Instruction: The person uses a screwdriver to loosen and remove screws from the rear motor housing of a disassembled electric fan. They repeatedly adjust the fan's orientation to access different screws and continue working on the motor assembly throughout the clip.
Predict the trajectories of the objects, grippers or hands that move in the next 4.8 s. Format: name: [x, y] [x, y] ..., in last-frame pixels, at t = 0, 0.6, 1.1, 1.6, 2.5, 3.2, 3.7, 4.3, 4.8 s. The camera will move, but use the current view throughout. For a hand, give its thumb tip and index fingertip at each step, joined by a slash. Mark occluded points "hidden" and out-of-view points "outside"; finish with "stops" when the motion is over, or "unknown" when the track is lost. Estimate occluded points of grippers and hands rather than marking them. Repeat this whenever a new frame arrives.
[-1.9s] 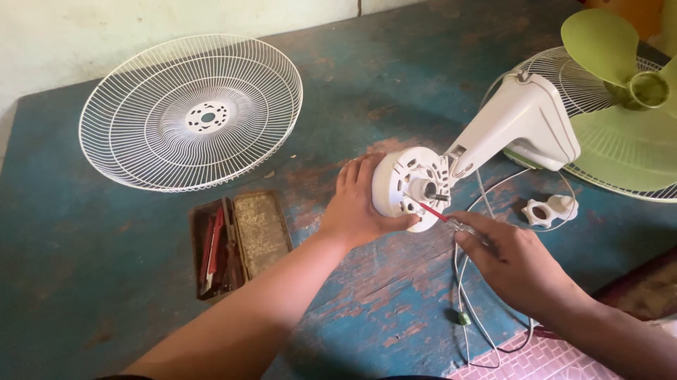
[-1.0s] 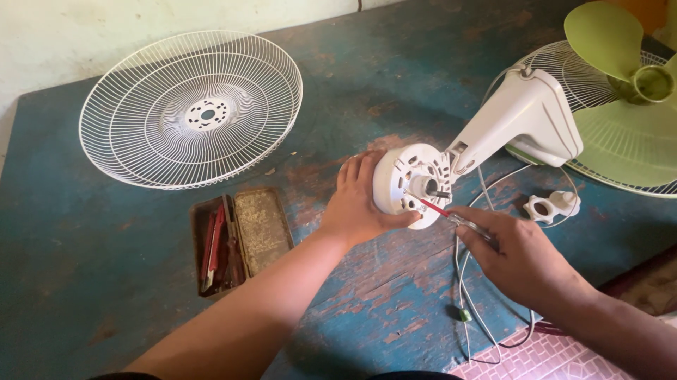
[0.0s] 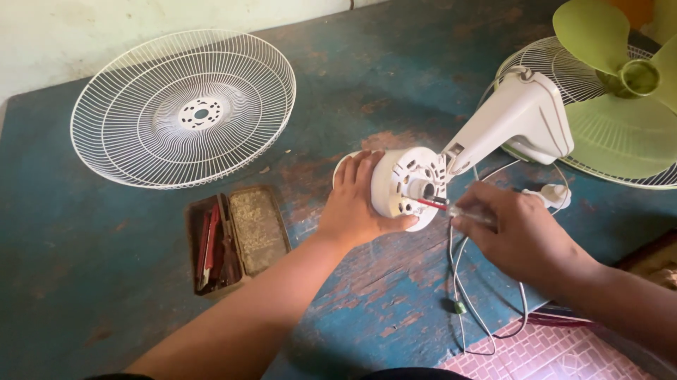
right hand: [461, 224]/[463, 212] [456, 209]/[459, 219] [457, 211]/[460, 215] [454, 215]/[456, 201] [448, 215]/[460, 211] [457, 206]/[467, 204] [447, 210]/[447, 222] [447, 212]/[454, 213] [451, 212]/[464, 224]

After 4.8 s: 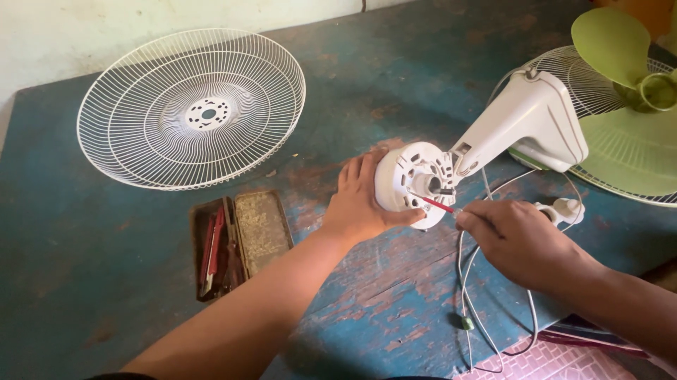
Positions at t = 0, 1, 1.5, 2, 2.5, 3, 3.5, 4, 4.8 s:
white fan body with motor housing: [484, 140] [483, 138] [485, 142] [483, 150] [483, 147] [480, 146] [453, 115] [436, 115] [428, 110]
red screwdriver with clear handle: [455, 213] [456, 208] [454, 201] [448, 225] [455, 221] [438, 222] [451, 180] [420, 172] [413, 166]
left hand: [419, 220]/[381, 149] [419, 218]/[381, 148] [420, 223]/[385, 155] [422, 235]/[386, 159] [420, 233]/[385, 160] [417, 226]/[382, 158] [385, 163]/[365, 135] [368, 142]/[355, 112] [351, 131]/[344, 124]
right hand: [459, 218]/[471, 231] [456, 213]/[471, 224] [463, 213]/[481, 219] [463, 218]/[454, 230] [469, 238]/[476, 235] [462, 233]/[444, 229] [455, 186]/[448, 193] [408, 186]/[407, 163] [402, 180]/[397, 165]

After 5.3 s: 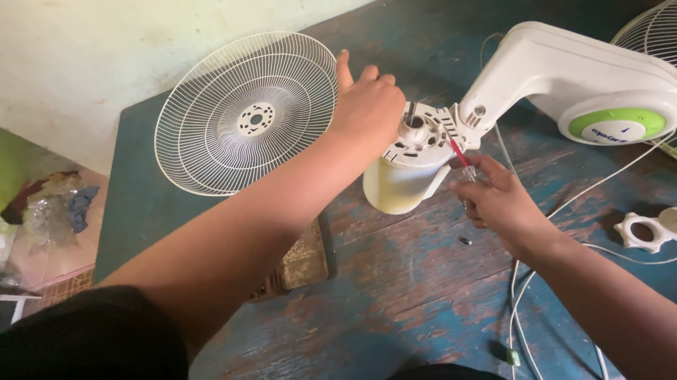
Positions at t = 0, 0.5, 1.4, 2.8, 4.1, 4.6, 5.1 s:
red screwdriver with clear handle: [467, 167] [466, 166] [516, 151] [510, 157] [497, 148] [448, 54] [411, 53]
left hand: [381, 124]/[384, 115] [383, 138]/[384, 136] [387, 119]/[386, 110] [374, 124]/[379, 106] [381, 128]/[373, 113] [381, 111]/[376, 110] [356, 80]/[363, 75]
right hand: [451, 188]/[449, 167] [455, 181]/[458, 169] [509, 164]/[513, 156] [501, 170]/[505, 166] [497, 154]/[491, 154] [438, 67]/[443, 72] [408, 62]/[405, 67]

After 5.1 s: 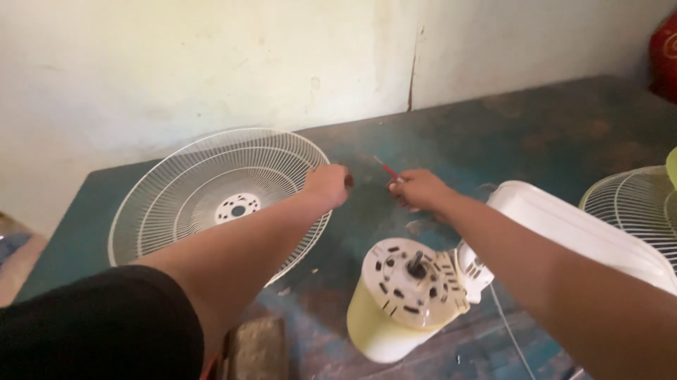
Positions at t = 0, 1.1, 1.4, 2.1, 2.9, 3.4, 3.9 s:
white fan body with motor housing: [484, 253] [484, 253] [484, 253] [484, 253] [492, 252] [517, 283] [507, 285]
red screwdriver with clear handle: [397, 178] [404, 185] [410, 183] [458, 171] [477, 259] [496, 317] [473, 305]
left hand: [342, 191]/[349, 187] [348, 184]/[349, 190] [350, 181]/[353, 187] [425, 183]/[428, 173] [437, 290]/[422, 271] [448, 351]/[440, 324] [444, 356]/[408, 286]
right hand: [393, 187]/[390, 189] [398, 192]/[392, 195] [404, 190]/[399, 192] [445, 176]/[439, 182] [462, 278]/[450, 272] [473, 324]/[466, 316] [454, 318]/[449, 303]

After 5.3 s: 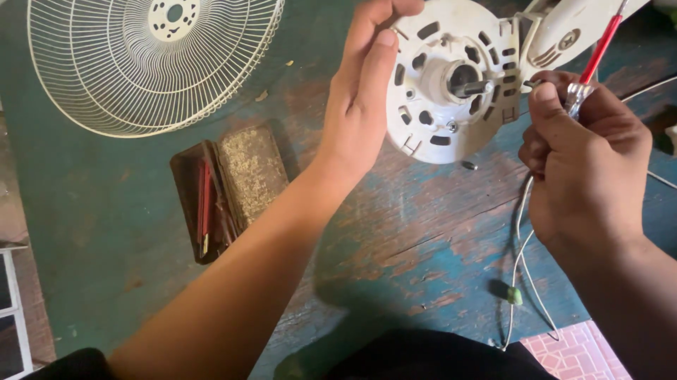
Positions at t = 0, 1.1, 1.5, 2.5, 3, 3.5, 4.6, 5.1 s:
white fan body with motor housing: [571, 21] [514, 88] [508, 96] [586, 13] [591, 9] [580, 20] [568, 12] outside
red screwdriver with clear handle: [580, 89] [499, 8] outside [554, 80] [556, 79] [542, 74] [515, 78] [529, 79]
small metal screw: [529, 83] [449, 45] [441, 50] [447, 54] [446, 54] [441, 63] hidden hidden
left hand: [383, 40]/[406, 22] [399, 43]/[419, 23] [397, 44]/[414, 23] [395, 44]/[421, 11] [396, 47]/[423, 13] [396, 54]/[421, 24] [482, 69]/[479, 58] [423, 56]/outside
right hand: [541, 87]/[538, 82] [462, 50]/[469, 18] [448, 47]/[470, 3] [591, 108]/[584, 66] [595, 107]/[587, 64] [591, 65]/[584, 52] [555, 94]/outside [585, 95]/[605, 60]

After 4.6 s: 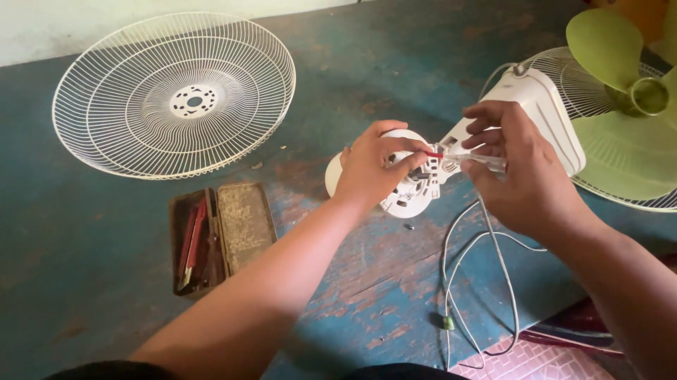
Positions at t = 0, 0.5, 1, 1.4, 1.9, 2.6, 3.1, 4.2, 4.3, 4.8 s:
left hand: [429, 156]/[426, 152] [395, 148]/[393, 117] [426, 162]/[426, 154] [428, 165]/[423, 152] [427, 170]/[420, 125] [428, 160]/[420, 153] [427, 157]/[418, 152] [429, 156]/[423, 151] [428, 156]/[424, 150] [436, 155]/[430, 147]
right hand: [467, 165]/[476, 119] [479, 166]/[484, 152] [475, 165]/[457, 150] [492, 153]/[486, 138] [492, 157]/[481, 136] [499, 152]/[520, 150] [489, 150]/[505, 142] [488, 143]/[500, 120] [492, 139]/[498, 129] [482, 132]/[507, 181]

